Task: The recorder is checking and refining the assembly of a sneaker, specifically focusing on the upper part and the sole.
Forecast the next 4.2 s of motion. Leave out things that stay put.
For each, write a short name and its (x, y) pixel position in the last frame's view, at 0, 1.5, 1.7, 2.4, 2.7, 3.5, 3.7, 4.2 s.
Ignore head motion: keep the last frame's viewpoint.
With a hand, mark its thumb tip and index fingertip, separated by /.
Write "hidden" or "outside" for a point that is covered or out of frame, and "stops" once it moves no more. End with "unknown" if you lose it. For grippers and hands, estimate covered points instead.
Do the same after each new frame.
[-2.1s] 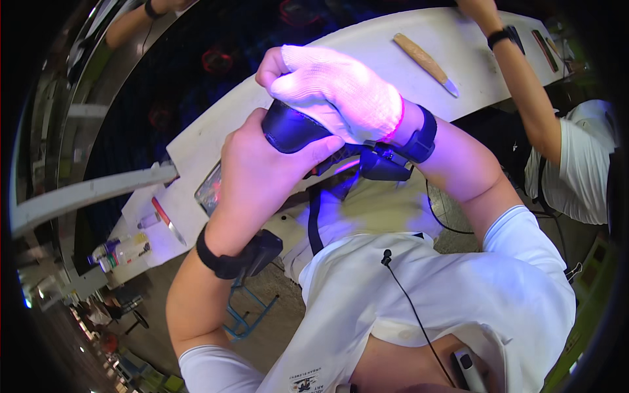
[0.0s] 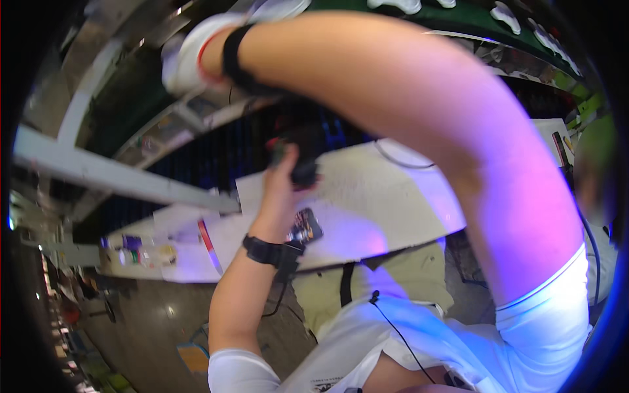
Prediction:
black sneaker upper with pink laces: (298, 145) (402, 213) stops
white and black sneaker sole: hidden hidden (461, 77) (495, 221) (489, 217) (476, 218) stops
right hand: (189, 85)/(206, 76) (335, 36)/(321, 15) (575, 130)/(564, 95) (557, 229)/(547, 216) (535, 220)/(530, 211) (511, 216)/(503, 211) stops

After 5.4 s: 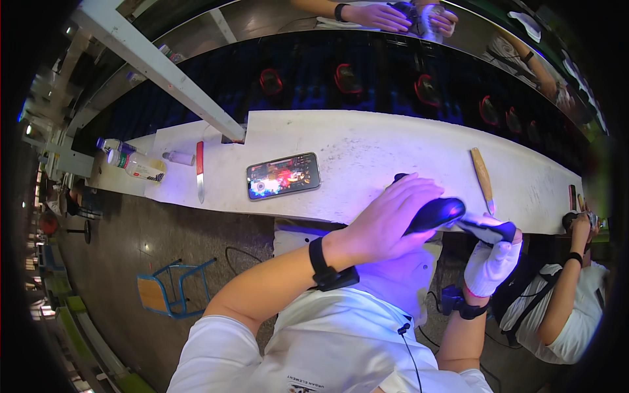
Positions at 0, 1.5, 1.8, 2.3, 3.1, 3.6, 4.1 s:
black sneaker upper with pink laces: (423, 209) (401, 219) (385, 221) (364, 222) (416, 228) (439, 223) (426, 192)
white and black sneaker sole: (482, 228) (405, 264) (382, 261) (355, 257) (410, 267) (444, 247) (429, 219)
left hand: (435, 231)/(439, 194) (392, 273)/(396, 229) (385, 255)/(389, 239) (359, 268)/(358, 237) (379, 266)/(405, 219) (413, 251)/(417, 236) (395, 233)/(411, 180)
right hand: (504, 252)/(498, 227) (391, 277)/(418, 258) (385, 259)/(398, 248) (362, 259)/(389, 242) (403, 273)/(442, 232) (457, 258)/(472, 231) (463, 212)/(450, 209)

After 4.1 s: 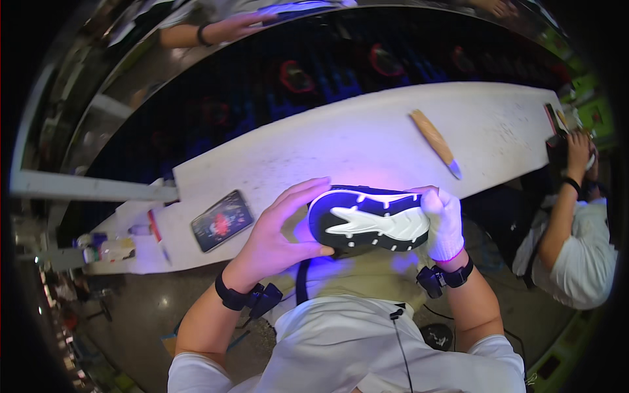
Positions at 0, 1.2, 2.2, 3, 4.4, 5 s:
black sneaker upper with pink laces: (359, 191) (376, 196) hidden hidden hidden hidden
white and black sneaker sole: (371, 220) (390, 170) hidden hidden hidden hidden
black sneaker upper with pink laces: (168, 135) (168, 135) (168, 135) (142, 203) (150, 234) (150, 234)
black sneaker upper with pink laces: (295, 78) (295, 78) (295, 78) (295, 78) (329, 194) (355, 185)
white and black sneaker sole: hidden hidden hidden hidden (173, 121) (418, 222)
left hand: (332, 251)/(329, 190) (370, 234)/(340, 179) (144, 181)/(138, 177) (138, 195)/(141, 191) (317, 206)/(320, 204) (368, 200)/(349, 176)
right hand: (414, 195)/(401, 193) (396, 165)/(369, 147) unknown

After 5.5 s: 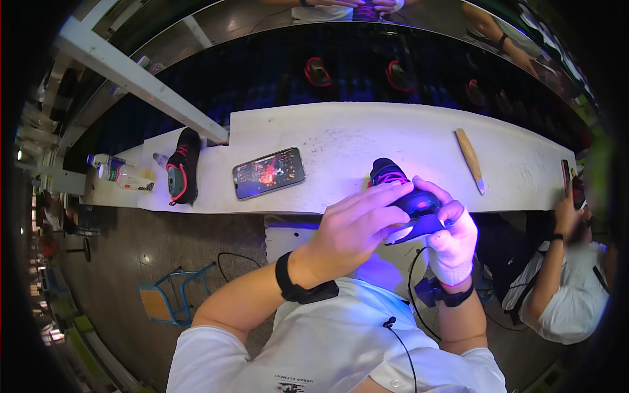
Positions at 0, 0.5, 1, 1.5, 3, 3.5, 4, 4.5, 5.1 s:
black sneaker upper with pink laces: (401, 192) (392, 209) (385, 205) (349, 211) (410, 212) (435, 210) (406, 190) (369, 171) (439, 214)
white and black sneaker sole: (415, 230) (399, 249) (397, 249) (348, 248) (415, 251) (447, 233) (442, 190) (394, 158) (455, 198)
left hand: (391, 222)/(394, 215) (387, 261)/(369, 242) (387, 248)/(396, 228) (354, 268)/(351, 223) (407, 257)/(395, 238) (424, 239)/(425, 213) (406, 220)/(413, 156) (385, 197)/(360, 165) (428, 244)/(428, 192)
right hand: (434, 237)/(437, 222) (398, 258)/(419, 240) (379, 261)/(408, 244) (365, 253)/(379, 233) (399, 276)/(427, 227) (447, 244)/(459, 218) (447, 208)/(429, 155) (402, 128)/(387, 127) (469, 202)/(438, 166)

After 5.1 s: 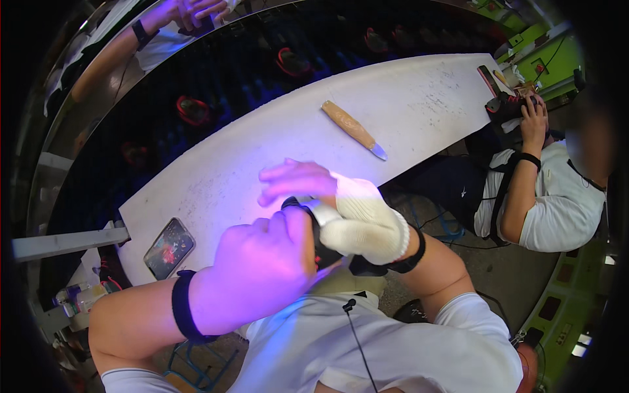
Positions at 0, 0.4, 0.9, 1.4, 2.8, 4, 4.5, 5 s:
black sneaker upper with pink laces: (313, 236) (259, 249) hidden hidden hidden hidden hidden hidden
white and black sneaker sole: (320, 213) (277, 281) hidden hidden hidden hidden hidden hidden
black sneaker upper with pink laces: (135, 154) (135, 154) (135, 156) (133, 155) (238, 208) (248, 252) (239, 253) (229, 266)
white and black sneaker sole: hidden hidden hidden hidden (296, 45) (276, 283) (276, 288) (246, 302)
left hand: (324, 265)/(288, 219) (288, 320)/(250, 243) (147, 151)/(136, 153) (139, 143)/(141, 148) (273, 208)/(253, 193) (279, 296)/(249, 285) (264, 300)/(248, 272) (257, 316)/(231, 290)
right hand: (320, 231)/(276, 193) (287, 254)/(269, 204) unknown

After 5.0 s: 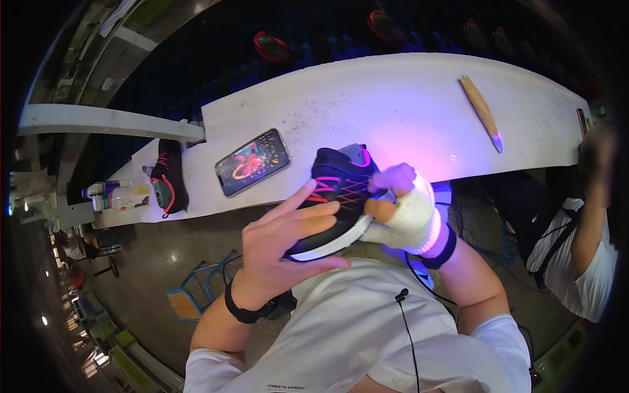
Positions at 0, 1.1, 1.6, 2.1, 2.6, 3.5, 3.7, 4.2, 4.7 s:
black sneaker upper with pink laces: (332, 196) (404, 184) (418, 177) (389, 167) (384, 161) (451, 186) (418, 191) (401, 197) hidden
white and black sneaker sole: (334, 243) (415, 228) (431, 222) (435, 170) (432, 153) (469, 167) (442, 226) (401, 240) hidden
black sneaker upper with pink laces: (271, 47) (271, 47) (271, 47) (271, 47) (271, 47) (271, 47) (271, 47) (271, 47) (236, 72)
left hand: (342, 261)/(329, 222) (396, 236)/(389, 204) (429, 227)/(407, 205) (394, 206)/(395, 141) (399, 201)/(370, 142) (441, 216)/(430, 159) (394, 225)/(409, 183) (385, 244)/(389, 181) (253, 64)/(236, 64)
right hand: (364, 228)/(372, 207) (403, 266)/(433, 197) (430, 247)/(453, 201) (482, 143)/(453, 141) (441, 124)/(420, 118) (478, 180)/(445, 131) (425, 246)/(434, 159) (414, 191)/(425, 153) unknown

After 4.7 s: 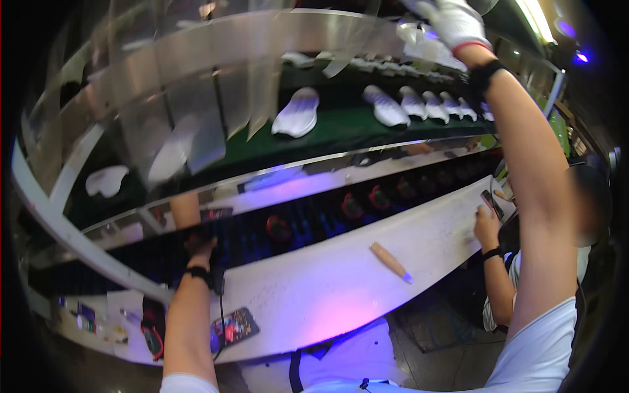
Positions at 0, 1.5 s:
black sneaker upper with pink laces: (200, 244) (324, 311)
left hand: (214, 239)/(198, 234) (332, 331)/(322, 309)
right hand: (429, 33)/(433, 9) (326, 114)/(319, 108)

